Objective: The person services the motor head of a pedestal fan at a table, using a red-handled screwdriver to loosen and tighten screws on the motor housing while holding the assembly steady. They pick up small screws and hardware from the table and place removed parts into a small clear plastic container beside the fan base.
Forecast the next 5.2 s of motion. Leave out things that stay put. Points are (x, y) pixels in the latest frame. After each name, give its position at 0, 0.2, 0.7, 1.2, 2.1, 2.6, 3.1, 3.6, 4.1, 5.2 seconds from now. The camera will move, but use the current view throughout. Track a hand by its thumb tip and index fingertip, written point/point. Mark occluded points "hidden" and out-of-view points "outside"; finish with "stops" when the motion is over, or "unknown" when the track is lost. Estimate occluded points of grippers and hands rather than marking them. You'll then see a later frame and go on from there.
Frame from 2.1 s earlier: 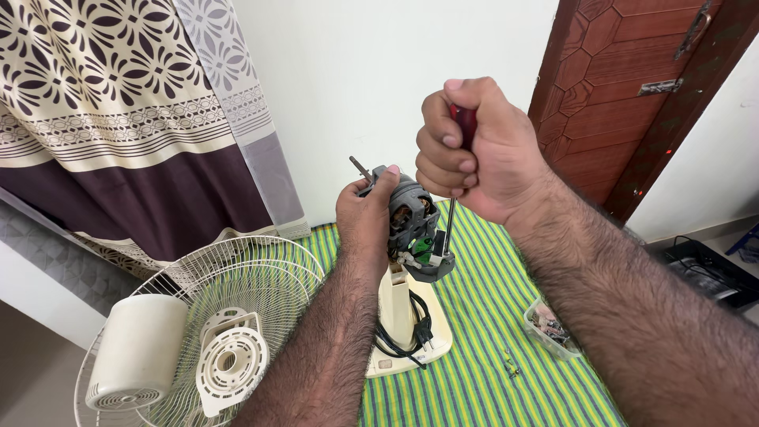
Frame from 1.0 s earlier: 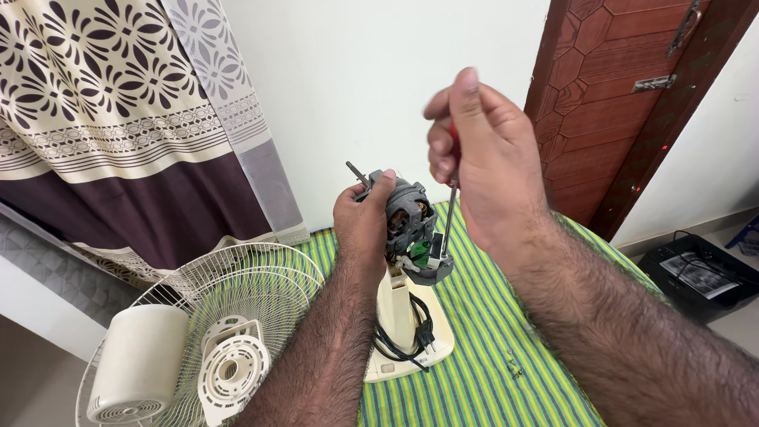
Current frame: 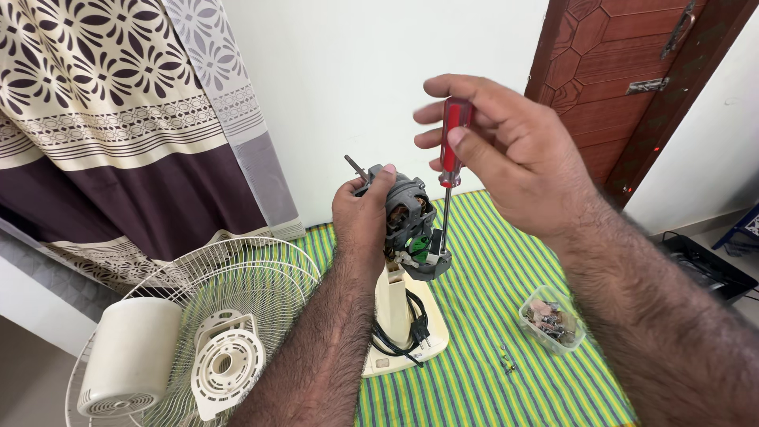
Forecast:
red-handled screwdriver: (449, 178) (455, 176) (448, 176) (457, 180) (451, 182) (447, 180) (452, 182) (522, 170) (516, 296) (459, 294)
right hand: (456, 131)/(431, 91) (456, 133)/(451, 97) (451, 140)/(438, 83) (448, 139)/(474, 98) (453, 150)/(460, 109) (441, 144)/(450, 98) (438, 138)/(470, 103) (543, 117)/(563, 82) (534, 337)/(512, 301) (458, 294)/(454, 305)

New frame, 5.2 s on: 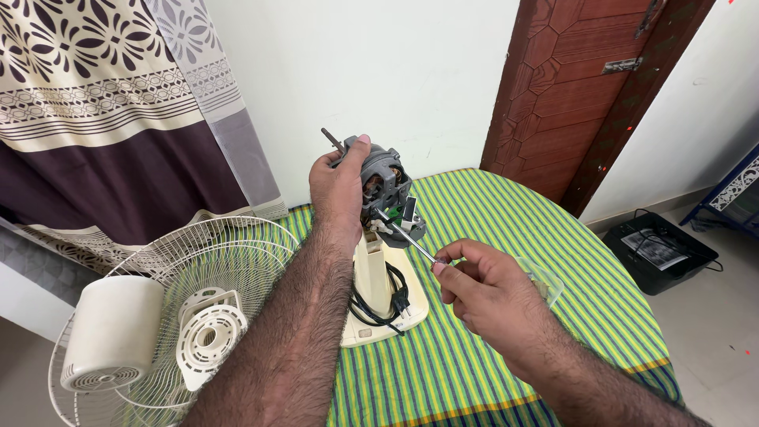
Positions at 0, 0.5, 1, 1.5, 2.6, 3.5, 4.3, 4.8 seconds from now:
red-handled screwdriver: (435, 262) (438, 257) (432, 266) (425, 270) (426, 272) (422, 270) (420, 269) (420, 277)
right hand: (434, 262)/(431, 273) (439, 257)/(435, 270) (438, 264)/(434, 273) (430, 271)/(424, 283) (433, 261)/(412, 273) (422, 259)/(418, 290) (422, 271)/(419, 298) (423, 270)/(417, 296)

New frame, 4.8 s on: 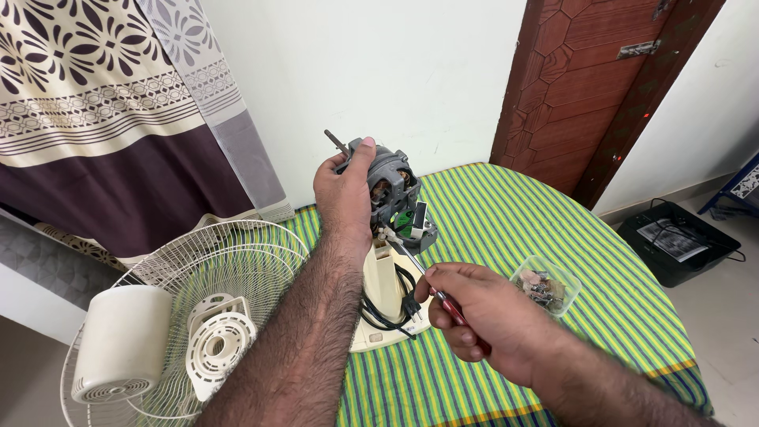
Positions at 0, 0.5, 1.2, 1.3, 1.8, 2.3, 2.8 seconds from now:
red-handled screwdriver: (432, 282) (435, 291) (427, 273) (426, 269) (428, 271) (426, 271) (489, 342)
left hand: (366, 142)/(354, 157) (367, 143)/(356, 156) (367, 144)/(357, 157) (367, 144)/(356, 157) (369, 144)/(359, 155) (367, 142)/(355, 155) (317, 191)/(326, 193)
right hand: (434, 275)/(429, 302) (432, 275)/(426, 296) (427, 281)/(432, 294) (429, 277)/(429, 300) (427, 263)/(438, 299) (425, 263)/(432, 303) (483, 355)/(496, 369)

